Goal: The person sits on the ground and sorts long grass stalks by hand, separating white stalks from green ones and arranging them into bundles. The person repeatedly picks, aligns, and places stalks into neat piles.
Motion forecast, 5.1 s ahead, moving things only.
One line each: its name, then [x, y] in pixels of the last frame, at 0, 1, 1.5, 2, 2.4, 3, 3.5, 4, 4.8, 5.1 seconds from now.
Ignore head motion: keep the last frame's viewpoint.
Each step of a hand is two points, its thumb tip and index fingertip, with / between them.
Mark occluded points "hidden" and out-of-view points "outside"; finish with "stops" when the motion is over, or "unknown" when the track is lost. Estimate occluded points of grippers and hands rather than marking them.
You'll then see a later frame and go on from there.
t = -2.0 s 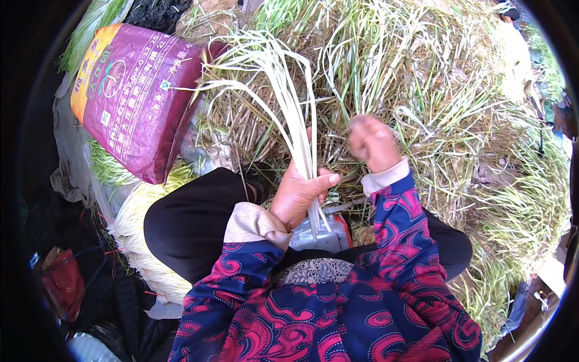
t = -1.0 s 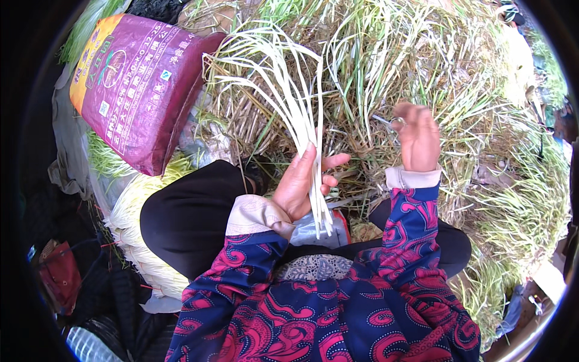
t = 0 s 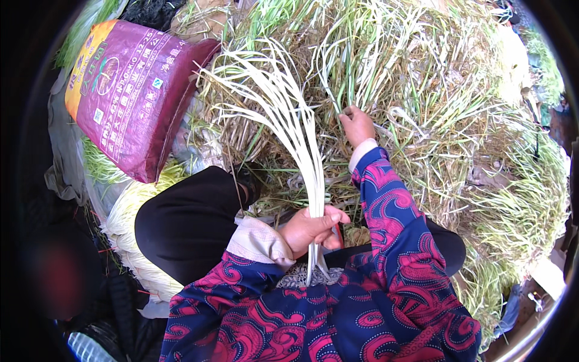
bundle of white stalks: [303, 154] [206, 153] [244, 147] [251, 149] [267, 150] [277, 152] [282, 157] [200, 150] [187, 74] [192, 65]
long grass stalk: [350, 86] [265, 150] [279, 149] [344, 166] [293, 156] [302, 163] [354, 176] [279, 157] [314, 116] [292, 109]
left hand: [337, 211]/[345, 217] [234, 143]/[242, 137] [279, 154]/[288, 150] [279, 153]/[291, 145] [294, 156]/[303, 147] [315, 175]/[315, 162] [312, 172]/[314, 163] [212, 136]/[224, 128] [176, 44]/[189, 37] [185, 28]/[202, 18]
right hand: [341, 115]/[347, 114] [457, 162]/[448, 160] [308, 155]/[300, 163] [471, 145]/[467, 153] [334, 179]/[325, 159] [342, 156]/[337, 156] [480, 146]/[476, 143] [481, 153]/[478, 148] [407, 187]/[397, 192] [421, 174]/[432, 160]

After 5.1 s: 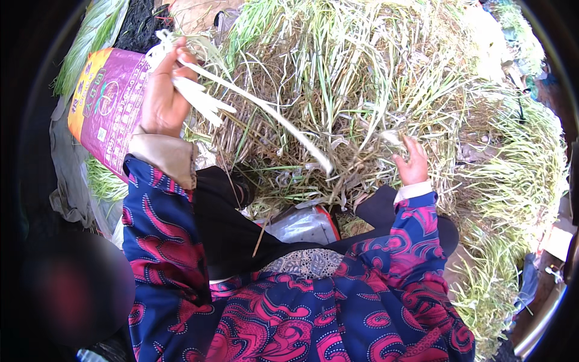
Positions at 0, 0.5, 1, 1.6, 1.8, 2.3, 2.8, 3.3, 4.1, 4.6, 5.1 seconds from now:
bundle of white stalks: [176, 77] [224, 99] [272, 125] [256, 101] [267, 114] [261, 116] [230, 96] [171, 90] [176, 96] [190, 100] [182, 98]
long grass stalk: [258, 102] [278, 131] [294, 149] hidden hidden hidden hidden hidden hidden hidden hidden
long grass stalk: hidden hidden hidden [375, 102] [358, 103] [290, 105] [265, 100] [247, 100] [258, 67] [276, 80] [274, 91]
left hand: [169, 49]/[181, 40] [233, 73]/[240, 65] [297, 127]/[300, 118] [278, 100]/[285, 105] [291, 114]/[292, 116] [290, 126]/[284, 127] [261, 93]/[256, 95] [180, 66]/[179, 67] [172, 72]/[181, 67] [195, 76]/[198, 75] [187, 74]/[190, 72]
right hand: [397, 149]/[406, 135] [317, 170]/[303, 168] [300, 175]/[299, 168] [367, 130]/[373, 127] [344, 135]/[344, 135] [294, 159]/[300, 150] [330, 135]/[328, 133] [353, 151]/[347, 156] [347, 133]/[352, 122] [381, 110]/[373, 111] [340, 144]/[330, 134]

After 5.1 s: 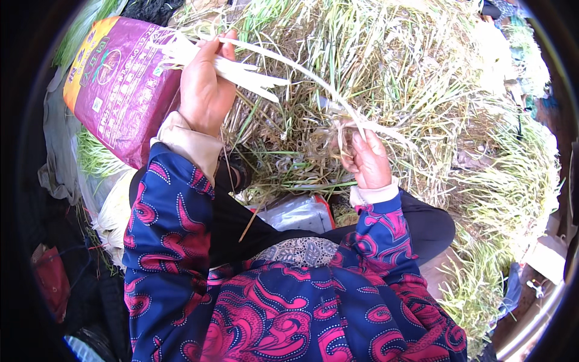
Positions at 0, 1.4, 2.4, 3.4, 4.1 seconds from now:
bundle of white stalks: [206, 62] [273, 93] [283, 137] [272, 120] [232, 113]
long grass stalk: hidden hidden hidden [355, 100] [295, 124]
left hand: [217, 37]/[220, 36] [296, 90]/[296, 89] [315, 174]/[316, 175] [303, 118]/[303, 108] [256, 104]/[264, 102]
right hand: [359, 133]/[350, 122] [378, 150]/[382, 141] [350, 158]/[351, 145] [366, 148]/[364, 143] [441, 166]/[434, 170]

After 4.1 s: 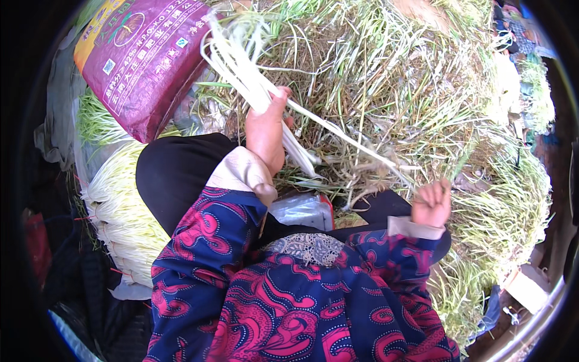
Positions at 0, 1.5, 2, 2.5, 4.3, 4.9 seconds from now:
bundle of white stalks: [261, 100] [275, 101] [299, 111] [302, 115] [281, 111] [299, 127]
left hand: [288, 95]/[294, 94] [303, 102]/[308, 98] [327, 124]/[331, 126] [331, 124]/[332, 123] [321, 121]/[308, 118] [327, 163]/[323, 160]
right hand: [447, 182]/[440, 186] [431, 157]/[440, 149] [335, 104]/[338, 101] [440, 162]/[438, 156] [385, 156]/[379, 156] [335, 130]/[337, 125]

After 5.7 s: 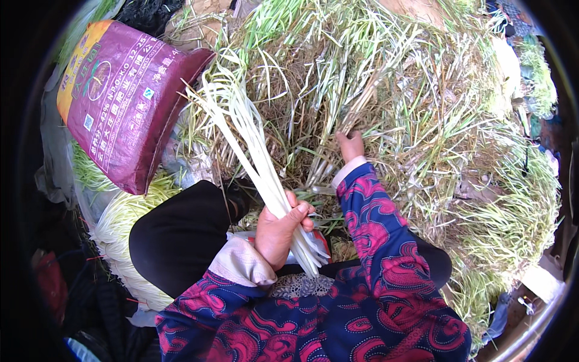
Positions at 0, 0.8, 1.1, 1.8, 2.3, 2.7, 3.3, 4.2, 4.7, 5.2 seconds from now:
bundle of white stalks: [267, 181] [250, 183] [256, 174] [255, 159] [198, 166] [225, 171] [235, 172] [177, 174] [194, 174] [277, 195]
long grass stalk: [362, 101] [400, 119] [386, 121] [282, 150] [295, 148] [270, 182] [282, 181] [277, 168] [265, 197] hidden
left hand: [304, 206]/[295, 203] [289, 194]/[278, 193] [297, 189]/[284, 186] [292, 171]/[289, 161] [223, 152]/[215, 156] [253, 168]/[243, 166] [267, 174]/[259, 178] [175, 153]/[173, 152] [195, 152]/[192, 150] [303, 208]/[299, 200]
right hand: [342, 131]/[350, 130] [397, 154]/[399, 151] [365, 167]/[368, 157] [314, 201]/[317, 192] [425, 174]/[423, 169] [373, 172]/[378, 152] [340, 187]/[336, 187] [392, 198]/[392, 199] [317, 245]/[309, 230] [316, 224]/[310, 220]

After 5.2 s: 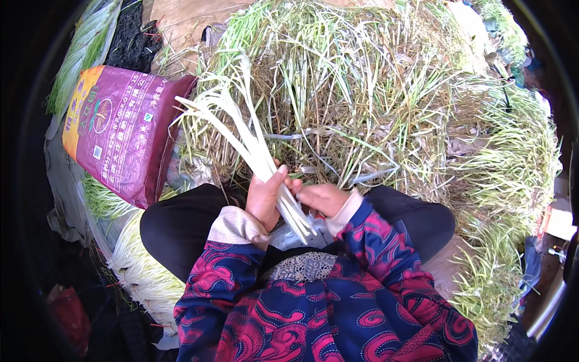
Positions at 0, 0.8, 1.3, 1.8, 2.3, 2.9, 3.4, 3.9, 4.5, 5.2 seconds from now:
bundle of white stalks: [261, 163] [244, 145] [220, 147] [232, 146] [237, 149] [187, 164] [207, 152] [238, 154] [247, 136] [223, 143]
long grass stalk: hidden [319, 99] [248, 142] [252, 135] [261, 137] [263, 140] [253, 151] [278, 170] hidden hidden
long grass stalk: hidden hidden hidden hidden hidden hidden hidden hidden [310, 95] [262, 137]
left hand: [284, 169]/[282, 166] [273, 151]/[264, 154] [248, 142]/[240, 147] [256, 145]/[248, 138] [265, 154]/[255, 151] [186, 144]/[185, 145] [221, 139]/[213, 142] [259, 155]/[256, 149] [280, 151]/[278, 149] [248, 136]/[244, 139]
right hand: [303, 189]/[300, 189] [318, 141]/[320, 137] [317, 159]/[316, 154] [333, 152]/[331, 140] [289, 164]/[284, 164] [409, 131]/[404, 131] [304, 178]/[302, 156] [316, 179]/[315, 183] [322, 130]/[321, 125] [349, 189]/[343, 188]

